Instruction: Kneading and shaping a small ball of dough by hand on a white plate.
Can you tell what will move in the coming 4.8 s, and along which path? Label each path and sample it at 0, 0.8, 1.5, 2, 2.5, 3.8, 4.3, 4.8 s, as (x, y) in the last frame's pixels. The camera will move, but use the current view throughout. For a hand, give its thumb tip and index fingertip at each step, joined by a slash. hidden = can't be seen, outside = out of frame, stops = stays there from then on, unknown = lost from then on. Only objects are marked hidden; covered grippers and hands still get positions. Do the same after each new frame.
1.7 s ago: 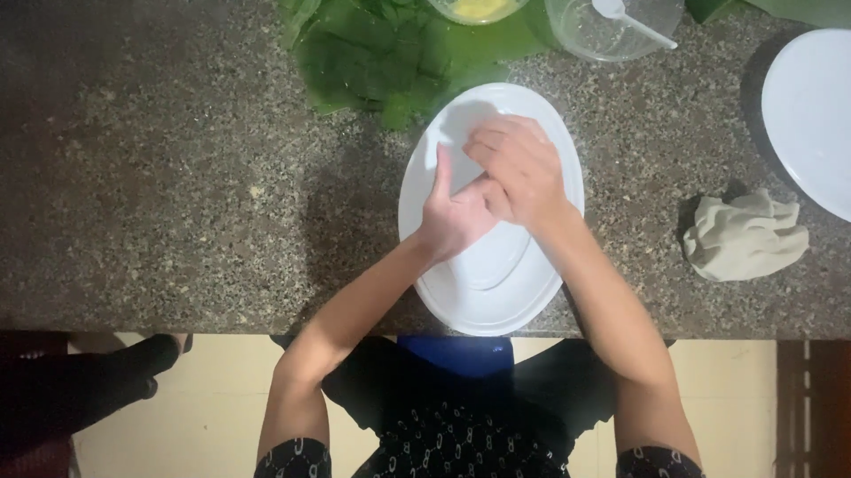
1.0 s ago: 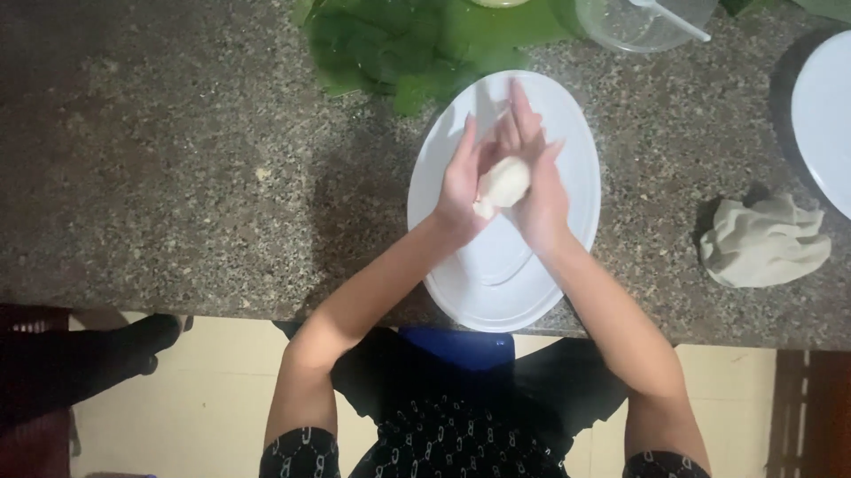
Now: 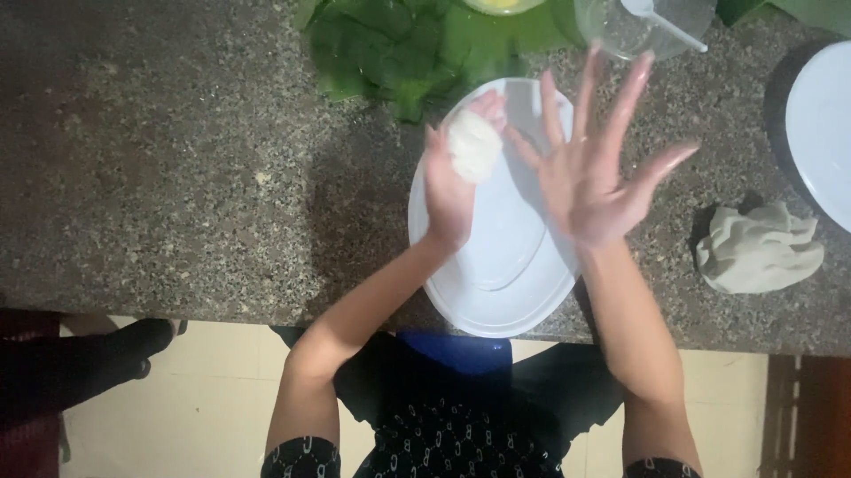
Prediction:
small white dough ball: (473, 146) (637, 151) (641, 118) (634, 118) (593, 130) (599, 128) (548, 144) (573, 161)
left hand: (436, 132)/(487, 99) (412, 144)/(466, 90) (531, 153)/(529, 120) (522, 145)/(518, 127) (523, 151)/(527, 143) (483, 121)/(484, 142) (549, 173)/(552, 162) (494, 150)/(523, 106)
right hand: (692, 146)/(644, 56) (632, 105)/(617, 167) (721, 81)/(645, 99) (709, 80)/(642, 102) (667, 84)/(596, 104) (660, 81)/(604, 110) (607, 98)/(540, 118) (600, 110)/(575, 157)

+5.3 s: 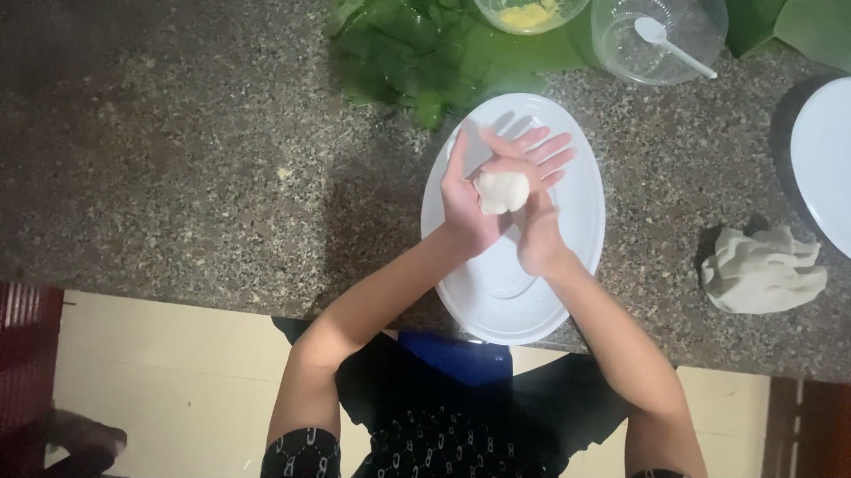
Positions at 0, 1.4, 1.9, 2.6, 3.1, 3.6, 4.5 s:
small white dough ball: (503, 191) (477, 191) (488, 162) (477, 157) (569, 192) (519, 200) (491, 182)
left hand: (464, 120)/(528, 128) (471, 130)/(491, 164) (457, 113)/(502, 129) (455, 137)/(495, 112) (501, 263)/(531, 180) (490, 143)/(512, 152) (480, 121)/(500, 166)
right hand: (564, 209)/(489, 155) (476, 264)/(471, 162) (662, 143)/(586, 119) (645, 146)/(560, 115) (611, 135)/(582, 167) (577, 195)/(533, 151) (567, 211)/(552, 118)

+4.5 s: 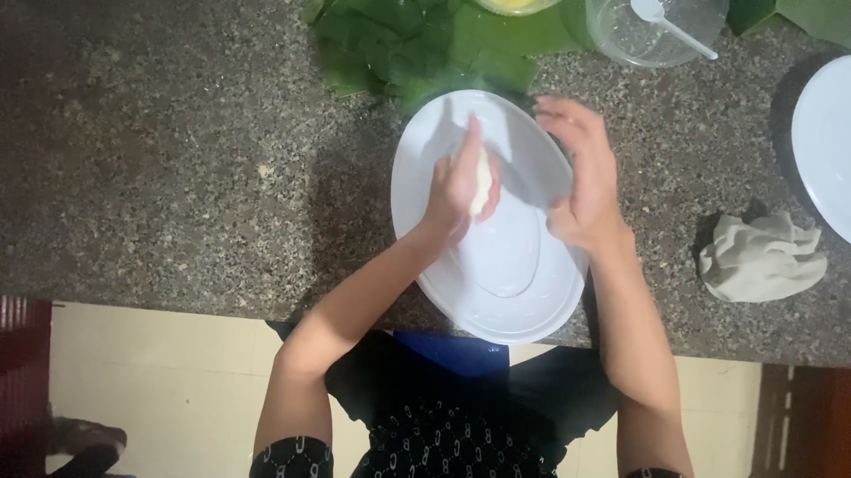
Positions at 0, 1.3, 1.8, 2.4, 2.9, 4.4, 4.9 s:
small white dough ball: (480, 182) (487, 204) (471, 187) (519, 174) (489, 150) (513, 170) (506, 174)
left hand: (467, 117)/(489, 164) (488, 161)/(527, 146) (480, 127)/(480, 190) (485, 156)/(540, 143) (479, 168)/(494, 123) (524, 191)/(528, 177) (527, 212)/(519, 188)
right hand: (559, 215)/(542, 114) (484, 233)/(497, 140) (712, 141)/(611, 131) (673, 154)/(562, 107) (734, 152)/(651, 68) (488, 207)/(508, 132) (486, 187)/(489, 152)

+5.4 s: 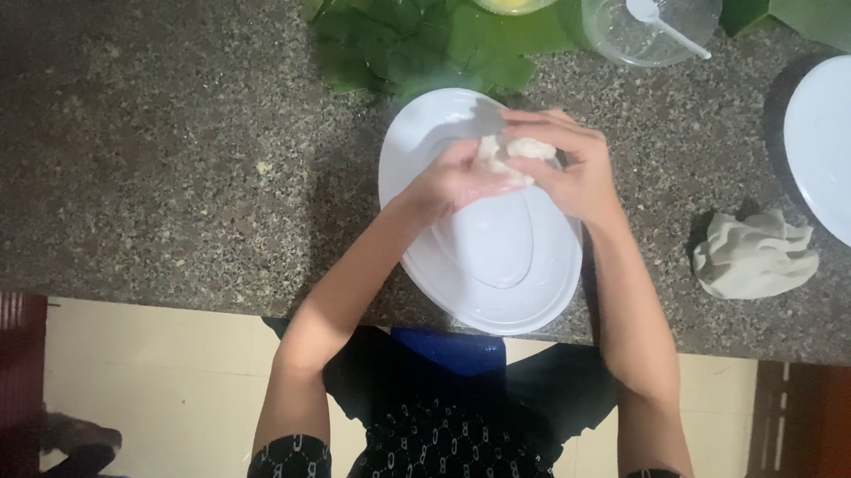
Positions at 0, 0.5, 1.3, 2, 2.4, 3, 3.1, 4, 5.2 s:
small white dough ball: (515, 157) (500, 157) (526, 173) (475, 178) (478, 181) (496, 162) (501, 163) (476, 177) (505, 182)
left hand: (506, 169)/(518, 150) (514, 162)/(522, 146) (465, 137)/(548, 131) (487, 153)/(479, 121) (487, 146)/(498, 151) (437, 115)/(517, 129) (437, 113)/(537, 112) (434, 126)/(506, 133) (435, 115)/(527, 135)
right hand: (499, 163)/(502, 135) (488, 186)/(509, 94) (597, 114)/(545, 68) (484, 203)/(496, 109) (666, 152)/(607, 67) (545, 207)/(522, 109) (500, 214)/(505, 117) (553, 189)/(478, 143) (482, 202)/(479, 136)

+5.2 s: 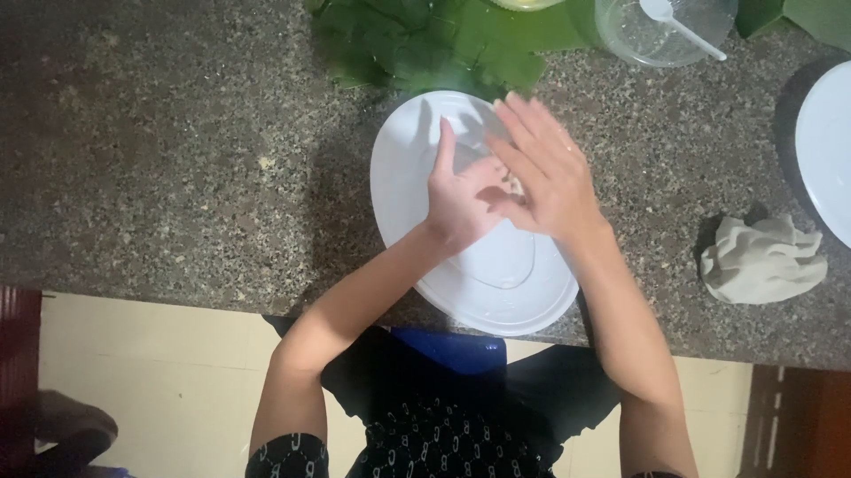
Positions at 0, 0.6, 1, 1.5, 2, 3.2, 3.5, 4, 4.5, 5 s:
small white dough ball: (513, 183) (565, 196) (514, 188) (493, 193) (516, 162) (488, 185) (484, 211) (494, 313) (496, 290) (498, 280)
left hand: (442, 112)/(537, 134) (484, 123)/(530, 117) (519, 150)/(550, 157) (506, 140)/(490, 209) (451, 97)/(538, 130) (489, 146)/(514, 138) (514, 159)/(497, 215) (522, 362)/(539, 287) (499, 365)/(534, 298) (588, 313)/(598, 234)
right hand: (489, 204)/(487, 135) (625, 144)/(554, 179) (560, 144)/(614, 84) (596, 160)/(554, 120) (478, 206)/(506, 112) (477, 215)/(509, 108) (701, 152)/(647, 82) (660, 145)/(627, 82) (714, 134)/(640, 81) (749, 108)/(674, 68)

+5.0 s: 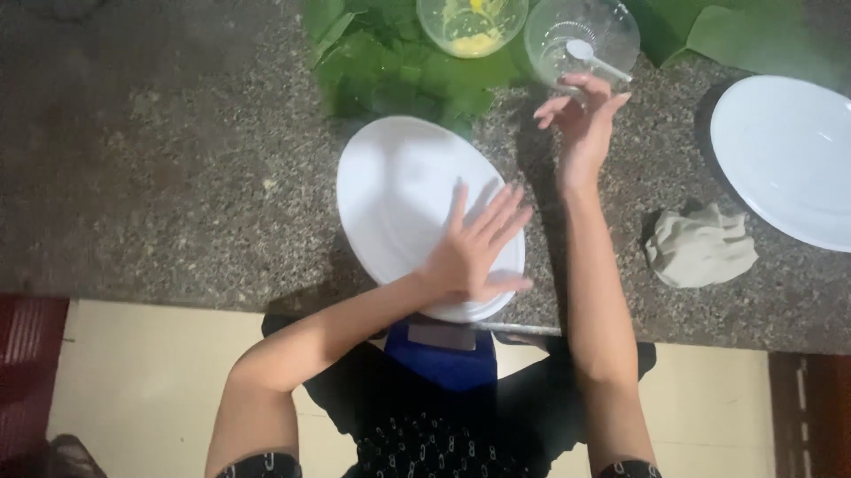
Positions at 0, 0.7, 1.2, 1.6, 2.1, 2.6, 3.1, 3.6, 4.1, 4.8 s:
small white dough ball: (460, 262) (465, 257) (455, 259) (410, 213) (419, 180) (412, 207) (406, 229) (454, 257) (417, 223) (447, 266)
white oval plate: (431, 219) (422, 216) (419, 207) (423, 201) (423, 203) (419, 200) (422, 206) (422, 207) (422, 210) (422, 215)
left hand: (535, 282)/(532, 210) (486, 273)/(462, 220) (467, 274)/(454, 244) (391, 192)/(409, 174) (434, 179)/(437, 175) (457, 289)/(476, 254) (396, 198)/(420, 199) (456, 269)/(475, 258) (420, 209)/(431, 192) (452, 273)/(478, 243)
right hand: (620, 97)/(570, 78) (451, 172)/(492, 162) (464, 160)/(489, 164) (468, 154)/(496, 158) (449, 166)/(485, 165) (452, 163)/(484, 155) (453, 164)/(480, 158) (456, 166)/(480, 153) (454, 168)/(481, 161) (457, 171)/(477, 153)

